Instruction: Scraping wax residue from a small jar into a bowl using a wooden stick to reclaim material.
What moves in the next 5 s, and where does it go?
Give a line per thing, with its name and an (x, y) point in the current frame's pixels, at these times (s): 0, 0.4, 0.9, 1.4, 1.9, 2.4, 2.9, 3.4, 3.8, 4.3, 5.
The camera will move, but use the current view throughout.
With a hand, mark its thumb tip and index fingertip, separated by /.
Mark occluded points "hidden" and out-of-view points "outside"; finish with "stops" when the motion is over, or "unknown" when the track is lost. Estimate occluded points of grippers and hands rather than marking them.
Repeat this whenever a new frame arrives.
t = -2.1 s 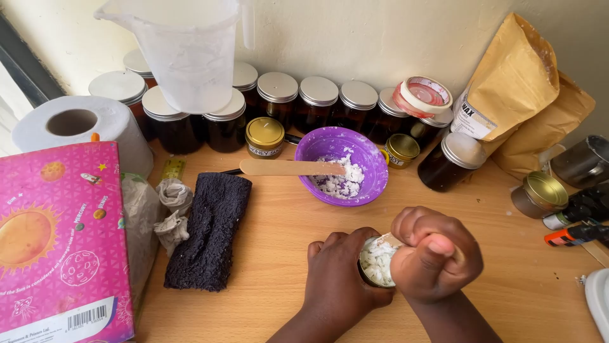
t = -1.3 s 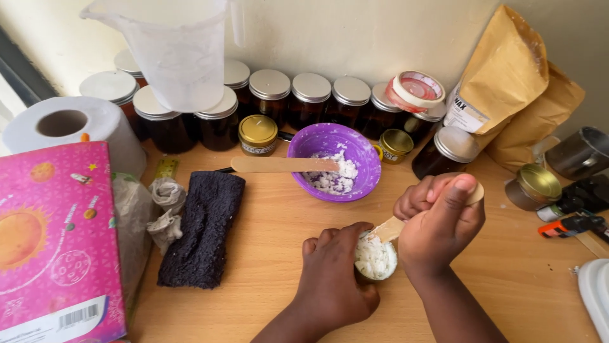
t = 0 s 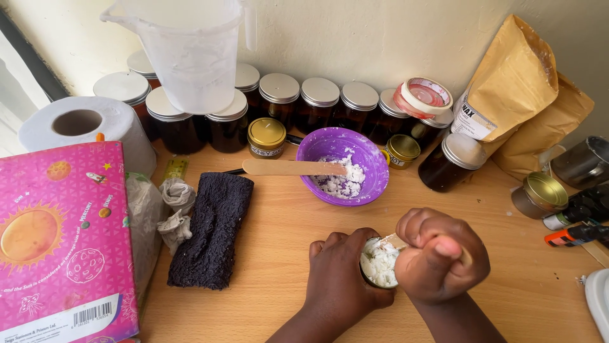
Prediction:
flat wooden scraping stick: (426, 249) (441, 216) (442, 251) (415, 283) (424, 256) (431, 235) (430, 222) (444, 229) (431, 254) (429, 239) (416, 246)
left hand: (388, 297)/(377, 246) (390, 298)/(378, 242) (389, 298)/(377, 246) (398, 289)/(380, 245) (387, 294)/(378, 244) (391, 295)/(379, 245) (383, 293)/(376, 238) (408, 299)/(371, 231) (387, 292)/(377, 241) stops
right hand: (449, 239)/(425, 248) (499, 175)/(462, 200) (477, 252)/(439, 259) (415, 298)/(399, 280) (433, 266)/(408, 262) (462, 224)/(428, 235) (465, 196)/(433, 216) (504, 224)/(458, 233) (464, 273)/(429, 265) (463, 237)/(427, 250) (414, 240)/(407, 252)

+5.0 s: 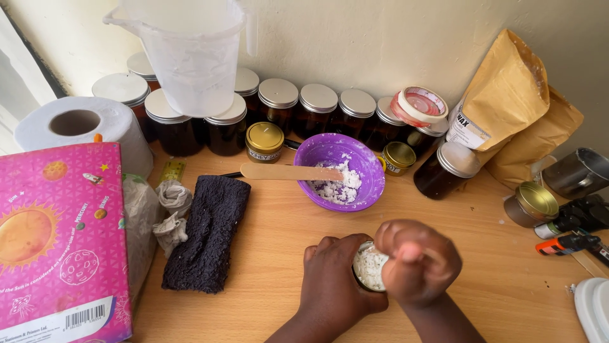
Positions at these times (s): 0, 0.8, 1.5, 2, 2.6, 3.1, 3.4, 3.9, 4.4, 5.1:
flat wooden scraping stick: (409, 253) (399, 303) (423, 239) (400, 306) (413, 246) (426, 261) (411, 253) (432, 227) (423, 260) (434, 227)
left hand: (383, 299)/(371, 250) (382, 280)/(372, 261) (383, 299)/(371, 250) (384, 281)/(371, 267) (383, 300)/(371, 256) (382, 305)/(372, 250) (382, 305)/(373, 252) (371, 294)/(362, 223) (383, 294)/(371, 252) (387, 292)/(376, 251)
right hand: (408, 247)/(401, 259) (370, 287)/(385, 295) (432, 212)/(433, 245) (371, 289)/(387, 294) (407, 226)/(404, 252) (429, 250)/(437, 268) (403, 239)/(399, 252) (453, 194)/(444, 225) (422, 248)/(431, 246) (462, 189)/(461, 221)

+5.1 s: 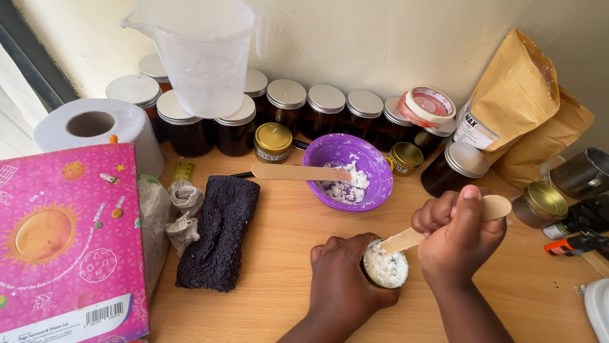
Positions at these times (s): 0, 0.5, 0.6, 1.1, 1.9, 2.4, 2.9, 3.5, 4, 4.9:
flat wooden scraping stick: (443, 226) (430, 265) (418, 278) (428, 239) (453, 237) (436, 253) (439, 230) (458, 244) (466, 233) (463, 231)
left hand: (396, 291)/(384, 250) (397, 293)/(381, 257) (400, 284)/(382, 257) (392, 295)/(380, 260) (393, 281)/(374, 237) (392, 296)/(379, 247) (394, 292)/(382, 241) (395, 299)/(379, 246) stops
right hand: (472, 188)/(471, 220) (416, 247)/(419, 261) (395, 259)/(402, 269) (434, 216)/(428, 235) (466, 212)/(471, 237) (436, 234)/(435, 257) (449, 200)/(448, 231) (472, 222)/(480, 248) (489, 205)/(488, 233) (480, 203)/(484, 230)

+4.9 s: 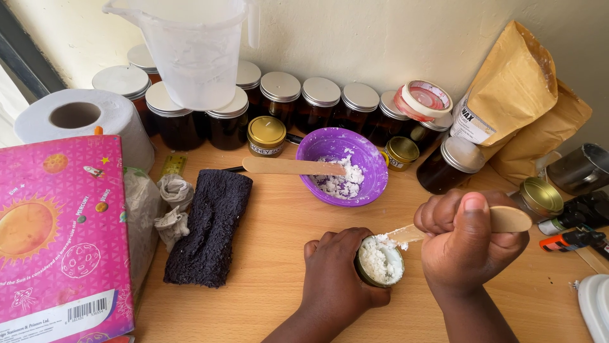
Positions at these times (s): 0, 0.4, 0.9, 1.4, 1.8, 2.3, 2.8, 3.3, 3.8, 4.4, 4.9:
flat wooden scraping stick: (455, 227) (455, 226) (419, 230) (454, 227) (444, 239) (439, 240) (438, 237) (418, 227) (455, 224) (426, 248) (425, 233)
left hand: (385, 297)/(373, 244) (385, 298)/(373, 245) (386, 298)/(376, 247) (384, 296)/(374, 246) (384, 300)/(376, 247) (385, 300)/(376, 250) (385, 298)/(376, 248) (383, 297)/(375, 245) (388, 298)/(365, 217) (387, 298)/(371, 244) (386, 297)/(374, 247)
right hand: (473, 198)/(477, 226) (474, 196)/(478, 223) (418, 200)/(416, 233) (469, 195)/(469, 232) (450, 215)/(455, 247) (443, 216)/(449, 245) (443, 214)/(440, 239) (415, 194)/(423, 228) (468, 194)/(471, 229) (425, 225)/(422, 251) (431, 203)/(427, 231)

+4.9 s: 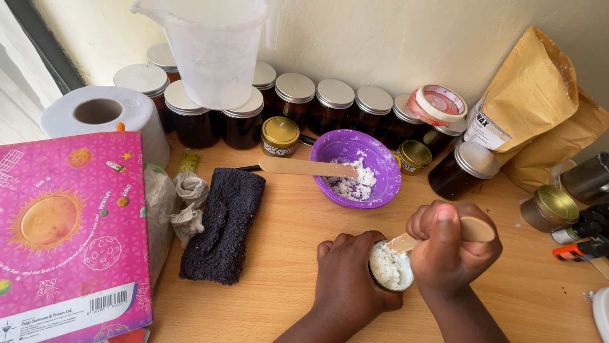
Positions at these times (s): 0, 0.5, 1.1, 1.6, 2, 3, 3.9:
flat wooden scraping stick: (442, 236) (438, 233) (464, 235) (431, 246) (457, 222) (458, 250) (441, 220)
right hand: (448, 206)/(443, 234) (442, 202)/(441, 235) (474, 201)/(472, 237) (428, 221)/(425, 242) (478, 185)/(474, 214) (467, 228)/(466, 257) (448, 186)/(443, 219)

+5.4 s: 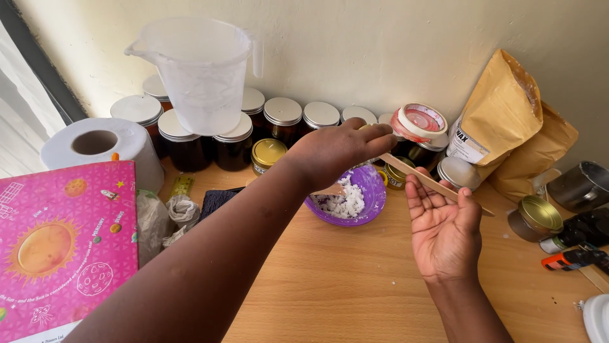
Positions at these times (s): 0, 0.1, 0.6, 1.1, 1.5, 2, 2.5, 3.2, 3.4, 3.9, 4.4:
small gold jar with wax residue: (366, 141) (367, 141) (369, 152) (364, 152) (365, 153) (362, 150) (369, 155) (380, 163) (364, 168) (359, 154) (335, 155)
flat wooden scraping stick: (434, 184) (435, 185) (420, 207) (425, 204) (412, 195) (420, 204) (437, 195) (412, 193) (419, 196) (403, 209) (362, 209)
left hand: (330, 161)/(395, 139) (329, 159)/(395, 142) (344, 165)/(390, 162) (332, 169)/(383, 158) (331, 162)/(389, 159) (331, 160)/(378, 154) (326, 167)/(389, 155) (351, 161)/(402, 146) (328, 162)/(382, 155) (337, 161)/(364, 147) (318, 178)/(310, 174)
right hand: (467, 187)/(442, 187) (465, 190)/(440, 187) (421, 208)/(413, 209) (425, 202)/(420, 201) (429, 189)/(419, 193) (415, 201)/(415, 200) (442, 188)/(431, 189) (435, 193)/(428, 201) (435, 196)/(425, 197) (406, 217)/(410, 205) (363, 237)/(345, 226)

